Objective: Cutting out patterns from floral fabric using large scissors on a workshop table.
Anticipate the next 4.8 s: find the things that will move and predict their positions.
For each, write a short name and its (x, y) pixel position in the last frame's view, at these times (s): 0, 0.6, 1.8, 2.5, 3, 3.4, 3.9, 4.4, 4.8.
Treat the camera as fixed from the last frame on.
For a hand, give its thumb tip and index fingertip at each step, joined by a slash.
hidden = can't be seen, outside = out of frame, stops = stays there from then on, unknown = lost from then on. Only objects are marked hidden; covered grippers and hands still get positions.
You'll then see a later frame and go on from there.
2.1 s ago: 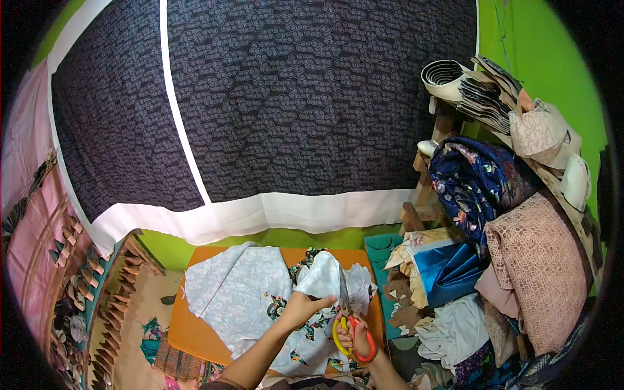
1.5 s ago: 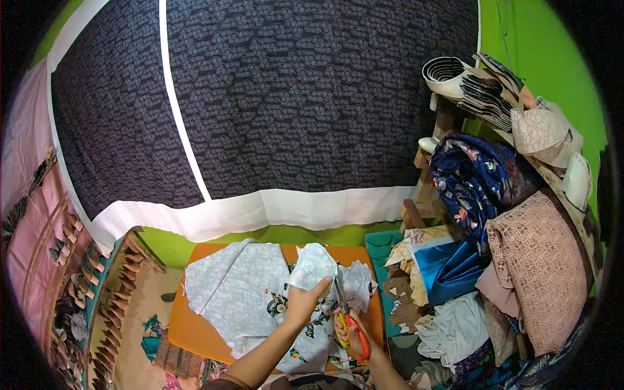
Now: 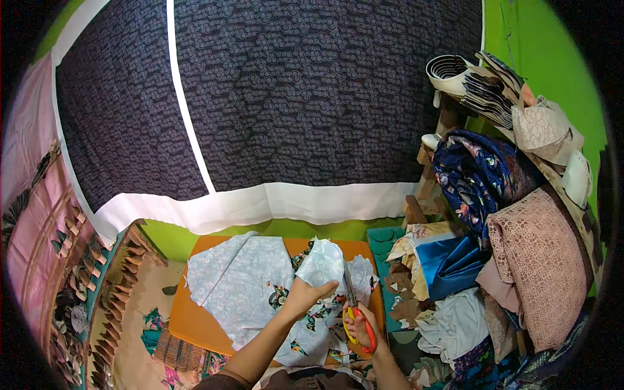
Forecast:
large scissors with red and yellow handles: (354, 306) (344, 309) (341, 303) (343, 308) (345, 310) (348, 308) (348, 309) (342, 311) (342, 313)
small piece of floral fabric: (322, 263) (313, 263) (305, 264) (308, 265) (308, 265) (312, 262) (310, 265) (308, 269) (306, 273)
left hand: (336, 283)/(325, 260) (333, 279)/(320, 266) (323, 283)/(307, 265) (328, 276)/(312, 266) (332, 278)/(317, 266) (335, 283)/(321, 264) (330, 286)/(318, 271) (326, 281)/(301, 267) (325, 287)/(298, 269)
right hand: (358, 301)/(343, 306) (354, 314)/(335, 312) (351, 305)/(330, 308) (340, 323)/(334, 310) (349, 324)/(335, 313) (362, 309)/(337, 314) (351, 321)/(339, 315) (344, 313)/(331, 312) (347, 314)/(332, 318)

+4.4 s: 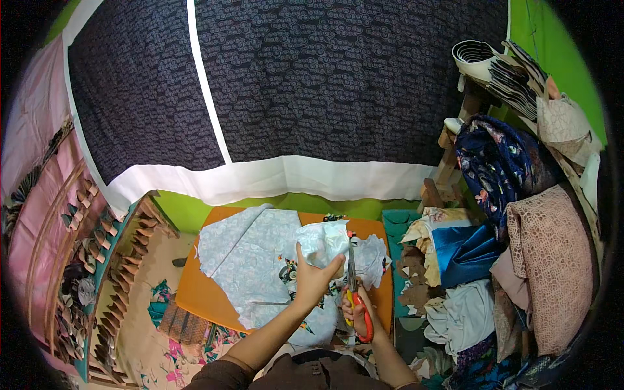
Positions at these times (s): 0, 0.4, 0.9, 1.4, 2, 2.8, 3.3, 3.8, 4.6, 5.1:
large scissors with red and yellow handles: (354, 290) (353, 292) (355, 293) (352, 293) (351, 298) (357, 303) stops
small piece of floral fabric: (324, 243) (321, 246) (325, 249) (320, 251) (318, 256) (325, 257) (326, 256) (318, 261) (322, 262) (325, 261)
left hand: (342, 256)/(316, 240) (340, 262)/(314, 242) (344, 264)/(316, 246) (337, 269)/(313, 244) (332, 277)/(315, 249) (340, 279)/(321, 254) (342, 279)/(317, 249) (330, 283)/(310, 254) (331, 283)/(313, 251) (336, 273)/(309, 249)
right hand: (357, 292)/(343, 290) (359, 293)/(343, 296) (363, 294)/(343, 298) (363, 311)/(343, 294) (371, 310)/(341, 304) (360, 316)/(349, 307) (371, 305)/(348, 303) (364, 312)/(344, 306) (367, 311)/(348, 307) (361, 316)/(349, 307)

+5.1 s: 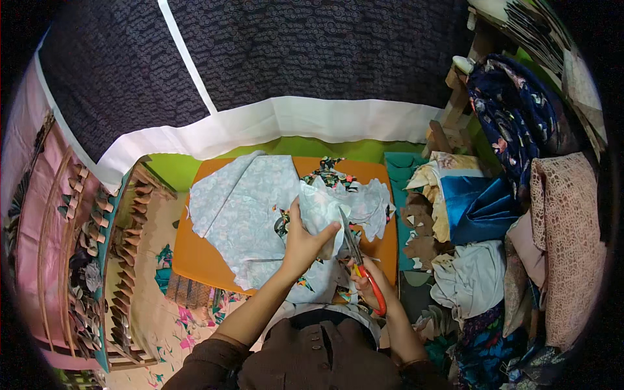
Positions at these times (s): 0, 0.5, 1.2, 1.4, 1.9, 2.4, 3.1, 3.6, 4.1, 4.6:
large scissors with red and yellow handles: (358, 260) (360, 261) (358, 268) (355, 268) (363, 271) (356, 269) (355, 271) (362, 273) (364, 262) (363, 261)
small piece of floral fabric: (322, 213) (329, 214) (325, 224) (325, 227) (331, 231) (325, 249) (315, 263) (324, 264) (337, 245) (341, 248)
left hand: (334, 226)/(303, 198) (342, 230)/(310, 186) (338, 243)/(305, 194) (338, 253)/(310, 199) (342, 245)/(316, 198) (338, 245)/(304, 195) (331, 253)/(297, 198) (339, 256)/(312, 197) (334, 226)/(306, 184) (344, 228)/(319, 189)
right hand: (363, 279)/(350, 265) (365, 270)/(352, 265) (372, 282)/(351, 275) (371, 276)/(347, 272) (373, 289)/(356, 278) (363, 277)/(351, 274) (353, 287)/(352, 271) (356, 287)/(355, 274) (376, 278)/(355, 266) (365, 284)/(359, 253)

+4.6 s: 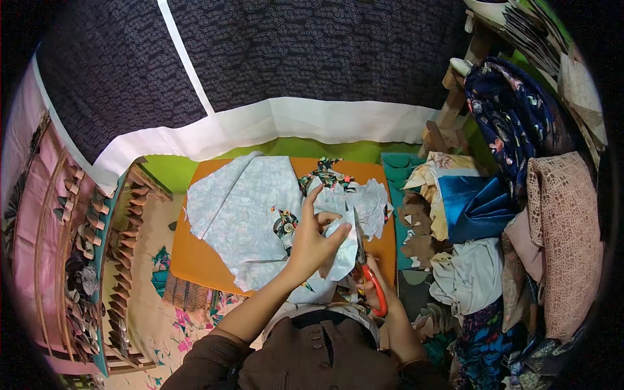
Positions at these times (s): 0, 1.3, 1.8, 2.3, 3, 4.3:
large scissors with red and yellow handles: (363, 259) (370, 261) (376, 262) (376, 261) (370, 261) (353, 245)
small piece of floral fabric: (342, 247) (349, 249) (355, 250) (354, 251) (345, 260) hidden
left hand: (345, 228)/(319, 189) (351, 225)/(316, 189) (357, 226)/(326, 188) (356, 231)/(329, 190) (349, 239)/(323, 196) (307, 274)/(308, 268)
right hand: (366, 282)/(358, 253) (379, 270)/(359, 264) (382, 276)/(364, 264) (388, 277)/(366, 263) (384, 275)/(361, 263) (336, 253)/(342, 245)

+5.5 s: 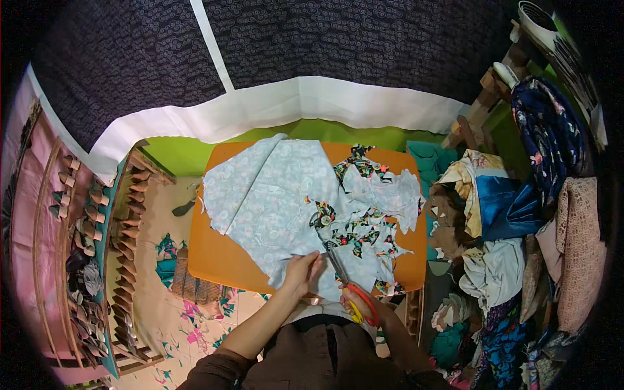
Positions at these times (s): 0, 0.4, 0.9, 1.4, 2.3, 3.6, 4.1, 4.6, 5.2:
large scissors with red and yellow handles: (346, 283) (354, 261) (342, 285) (334, 284) stops
left hand: (316, 252)/(315, 254) (326, 205)/(326, 208) (326, 243)/(320, 247) (323, 255)/(316, 259) (323, 258)/(315, 261) (319, 258)/(309, 267) (318, 263)/(309, 270) stops
right hand: (345, 292)/(340, 289) (353, 267)/(345, 271) (347, 289)/(336, 292) (335, 289)/(326, 288) (341, 285)/(329, 287) (344, 284)/(331, 290) (339, 282)/(328, 291) (336, 285)/(328, 291) (338, 289)/(329, 290)

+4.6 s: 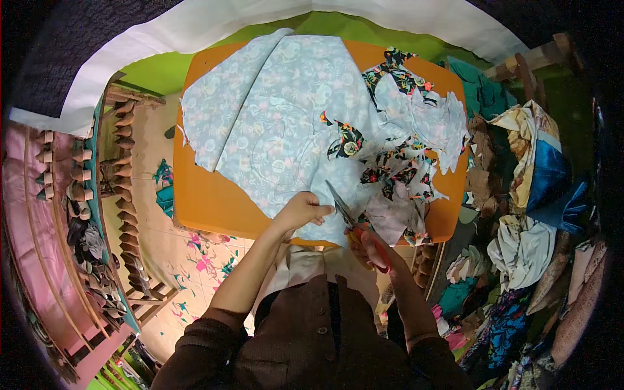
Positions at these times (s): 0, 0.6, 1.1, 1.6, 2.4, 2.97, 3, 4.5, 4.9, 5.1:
large scissors with red and yellow handles: (353, 223) (355, 224) (356, 227) (356, 227) (352, 227) (352, 226) (353, 226) (385, 216) (399, 189) (421, 187)
large sheet of floral fabric: (282, 127) (283, 127) (283, 127) (283, 127) (281, 126) (282, 126) (283, 125) (271, 140) (264, 150) (266, 153)
left hand: (334, 208)/(318, 215) (334, 203)/(321, 214) (332, 202)/(317, 214) (332, 204)/(318, 214) (333, 209)/(313, 216) (336, 208)/(314, 215) (336, 207)/(315, 215) (378, 181)/(351, 179) (402, 165)/(370, 164) (422, 153)/(388, 149)
right hand: (358, 234)/(347, 236) (361, 239)/(348, 234) (363, 233)/(347, 235) (369, 242)/(347, 235) (363, 231)/(343, 238) (358, 234)/(341, 237) (357, 235)/(342, 237) (393, 242)/(360, 213) (410, 208)/(371, 192) (442, 206)/(389, 203)

